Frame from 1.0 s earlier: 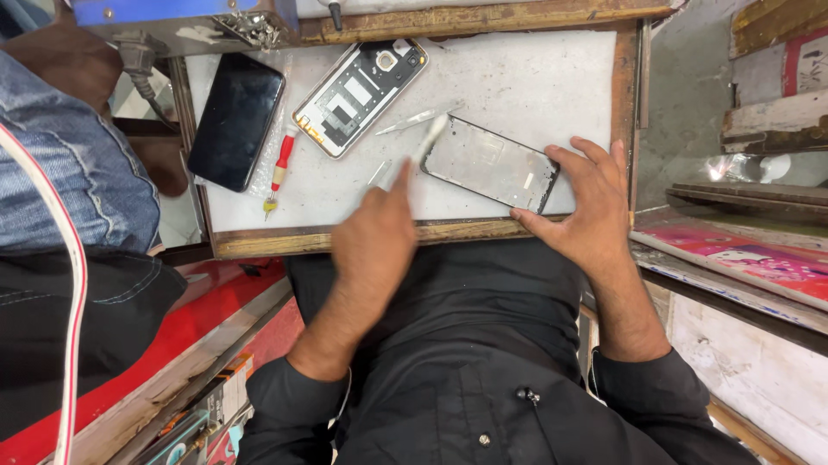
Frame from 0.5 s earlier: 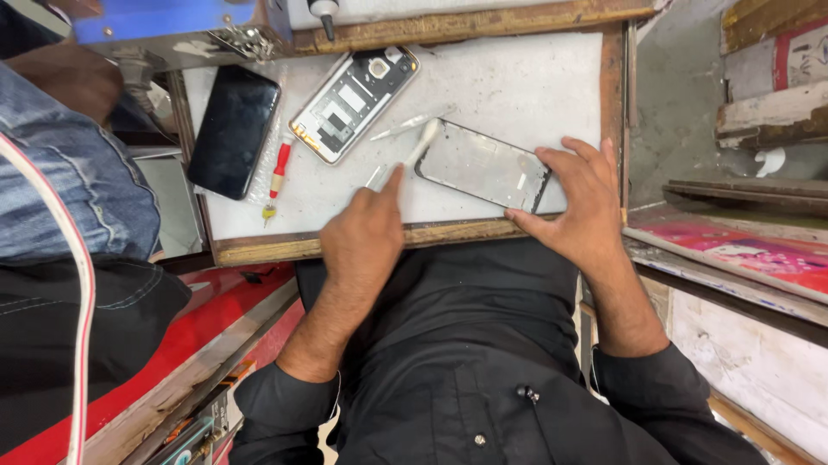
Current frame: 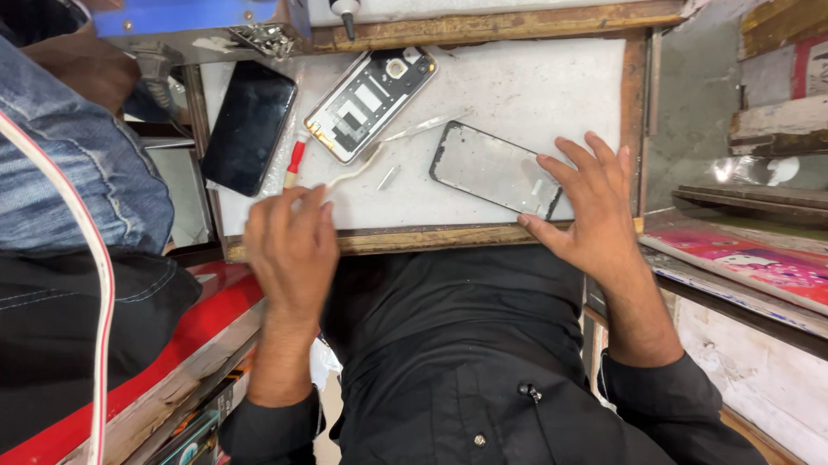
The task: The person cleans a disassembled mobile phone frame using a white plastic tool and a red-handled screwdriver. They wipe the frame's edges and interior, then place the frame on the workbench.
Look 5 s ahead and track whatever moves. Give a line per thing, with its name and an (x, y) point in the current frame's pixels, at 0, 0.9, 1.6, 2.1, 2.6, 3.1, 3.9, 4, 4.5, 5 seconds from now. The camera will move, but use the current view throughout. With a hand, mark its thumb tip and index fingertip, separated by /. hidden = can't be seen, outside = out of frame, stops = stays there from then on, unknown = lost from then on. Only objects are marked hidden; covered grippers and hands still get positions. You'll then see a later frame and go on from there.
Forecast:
black-edged grey phone frame: (497, 171) (477, 136) (418, 167) stops
left hand: (327, 206)/(318, 188) (369, 185)/(370, 179) (464, 150)/(464, 131) (466, 153)/(467, 139) (471, 154)/(471, 140) (471, 156)/(473, 142) (476, 158)/(475, 141) (475, 156)/(470, 139) (483, 165)/(482, 156) (482, 161)/(479, 155)
right hand: (522, 221)/(540, 161) (492, 126)/(498, 97) (450, 176)/(446, 143) (450, 181)/(449, 145) (454, 179)/(450, 148) (456, 178)/(452, 147) (460, 175)/(456, 147) (459, 175)/(455, 147) (460, 180)/(459, 145) (459, 185)/(456, 145)

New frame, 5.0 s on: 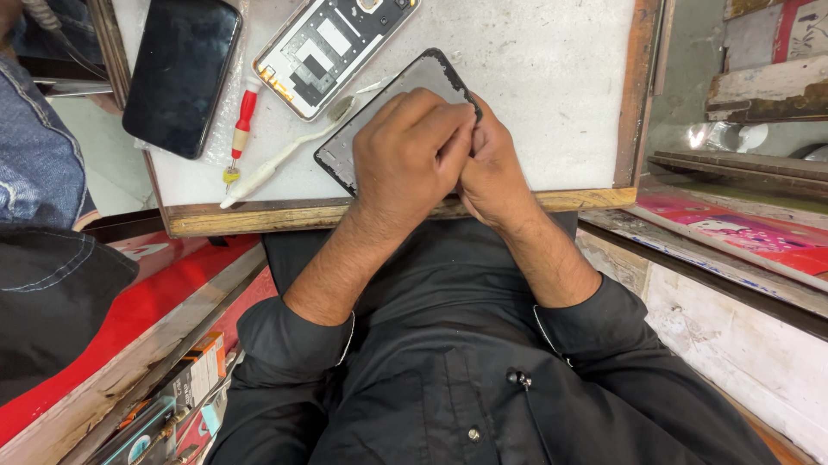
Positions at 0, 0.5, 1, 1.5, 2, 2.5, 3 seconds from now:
left hand: (466, 119)/(463, 111) (462, 111)/(456, 101) (461, 110)/(452, 103) (455, 101)/(448, 104) stops
right hand: (438, 146)/(436, 100) (435, 147)/(434, 102) (432, 143)/(429, 103) (428, 146)/(427, 101) stops

